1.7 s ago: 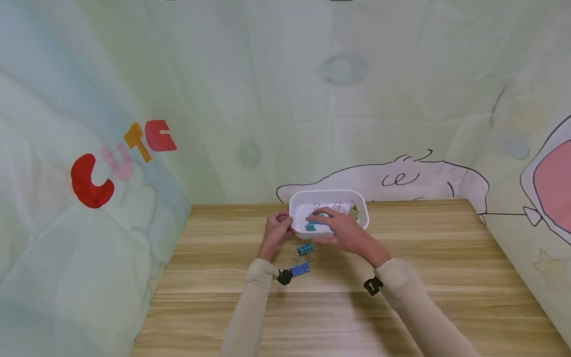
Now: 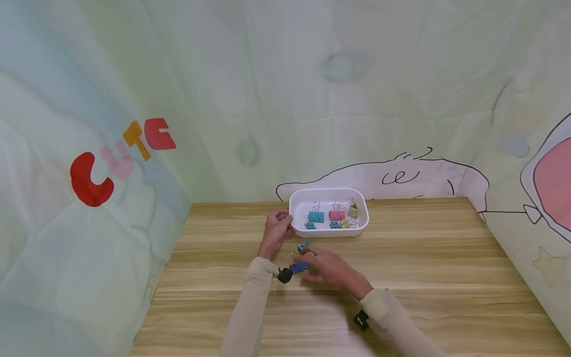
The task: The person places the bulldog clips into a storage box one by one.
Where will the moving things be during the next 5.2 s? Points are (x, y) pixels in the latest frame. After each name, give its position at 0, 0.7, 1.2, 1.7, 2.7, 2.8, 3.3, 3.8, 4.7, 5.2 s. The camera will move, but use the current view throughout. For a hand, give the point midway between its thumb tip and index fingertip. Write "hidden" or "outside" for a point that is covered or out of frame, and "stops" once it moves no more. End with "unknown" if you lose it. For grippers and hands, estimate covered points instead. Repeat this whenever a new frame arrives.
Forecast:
blue bulldog clip: (300, 268) (298, 268) (299, 269) (300, 268) (313, 235) (316, 229) (323, 213) (326, 209) (325, 224) (325, 224)
right hand: (287, 269) (287, 268) (287, 268) (287, 268) (300, 235) (302, 230) (310, 215) (312, 211) (307, 219) (300, 237)

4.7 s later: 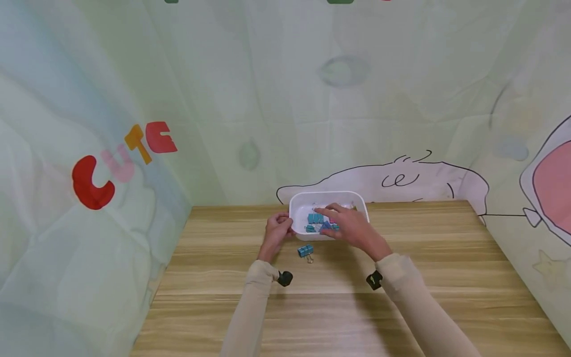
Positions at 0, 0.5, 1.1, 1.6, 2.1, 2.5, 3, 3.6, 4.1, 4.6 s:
teal bulldog clip: (305, 251) (305, 251) (305, 251) (305, 251) (304, 253) (306, 255) (309, 253) (311, 232) (320, 209) (327, 202)
right hand: (307, 221) (300, 240) (296, 251) (294, 250) (293, 253) (294, 255) (298, 252) (300, 235) (308, 211) (314, 205)

